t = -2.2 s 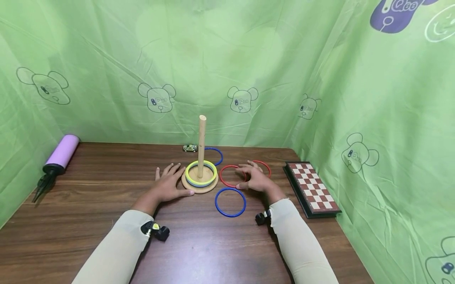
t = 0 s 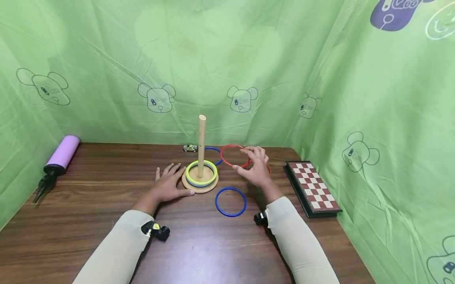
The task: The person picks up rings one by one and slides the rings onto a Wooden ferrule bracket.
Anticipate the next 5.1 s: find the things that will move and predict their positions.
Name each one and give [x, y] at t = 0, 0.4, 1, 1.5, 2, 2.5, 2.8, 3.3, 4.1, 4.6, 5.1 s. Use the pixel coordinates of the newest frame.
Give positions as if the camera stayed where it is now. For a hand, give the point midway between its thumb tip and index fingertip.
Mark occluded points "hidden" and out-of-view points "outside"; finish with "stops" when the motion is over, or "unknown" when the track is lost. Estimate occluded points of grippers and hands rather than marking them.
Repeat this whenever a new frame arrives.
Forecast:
red plastic ring: [235, 156] [234, 147] [231, 130] [224, 121] [209, 122] [204, 139] [204, 148] [204, 160] [202, 167] [202, 171] [202, 171]
right hand: [236, 159] [235, 151] [232, 134] [225, 125] [211, 125] [207, 142] [206, 152] [207, 163] [205, 169] [203, 173] [204, 174]

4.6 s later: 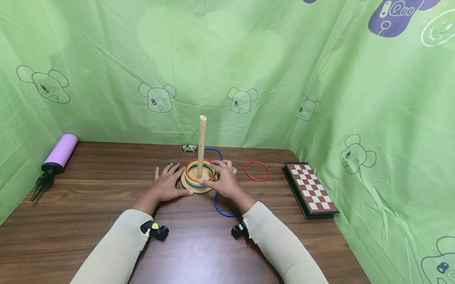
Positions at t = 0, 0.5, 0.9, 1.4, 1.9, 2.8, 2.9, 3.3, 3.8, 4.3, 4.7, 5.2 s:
red plastic ring: [257, 170] [257, 170] [257, 170] [257, 170] [257, 170] [257, 170] [257, 170] [257, 170] [257, 171] [256, 170] [253, 169] [247, 168]
right hand: [203, 173] [203, 174] [203, 174] [205, 173] [218, 168] [246, 165] [248, 165] [252, 169] [254, 171] [253, 172] [250, 169] [243, 169]

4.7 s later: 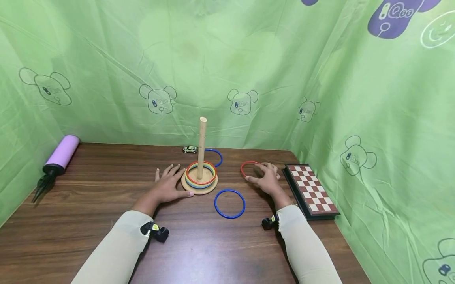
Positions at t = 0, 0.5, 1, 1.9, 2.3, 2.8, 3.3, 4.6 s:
red plastic ring: [253, 170] [247, 169] [243, 165] [232, 145] [228, 130] [222, 118] [209, 130] [203, 165]
right hand: [250, 171] [243, 171] [238, 166] [228, 143] [225, 127] [218, 118] [206, 130] [200, 167]

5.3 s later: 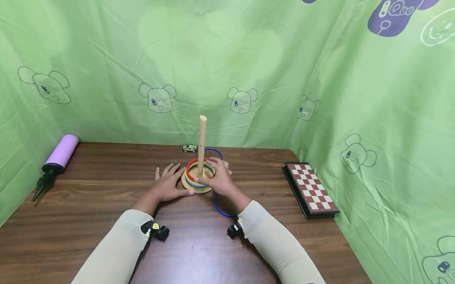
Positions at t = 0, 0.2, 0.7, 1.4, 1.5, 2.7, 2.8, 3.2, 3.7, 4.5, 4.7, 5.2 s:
right hand: [198, 170] [198, 171] [199, 172] [198, 171] [199, 171] [224, 189] [226, 191] [230, 198] [232, 204] [233, 206] [231, 207] [230, 202]

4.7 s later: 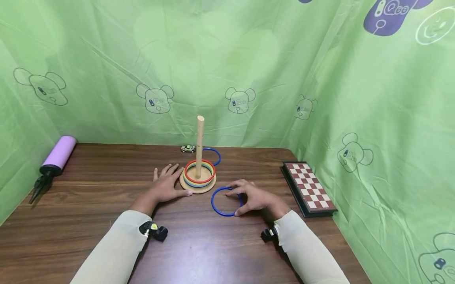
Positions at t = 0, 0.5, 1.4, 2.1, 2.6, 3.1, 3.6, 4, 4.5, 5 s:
blue plastic ring: [227, 201] [227, 198] [229, 180] [227, 149] [226, 131] [213, 123] [207, 139] [205, 151] [203, 159] [201, 166]
right hand: [229, 206] [229, 201] [230, 183] [227, 152] [227, 133] [215, 126] [209, 141] [207, 153] [205, 161] [203, 167]

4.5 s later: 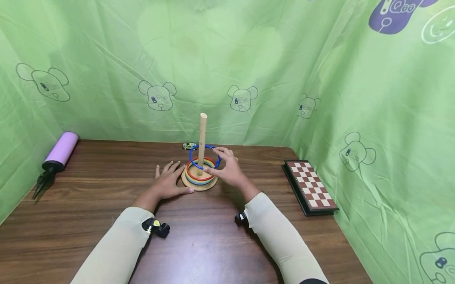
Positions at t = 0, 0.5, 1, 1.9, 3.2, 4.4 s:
blue plastic ring: [205, 157] [203, 163] stops
right hand: [207, 159] [205, 165] [203, 168] [203, 169] [218, 155] [214, 156]

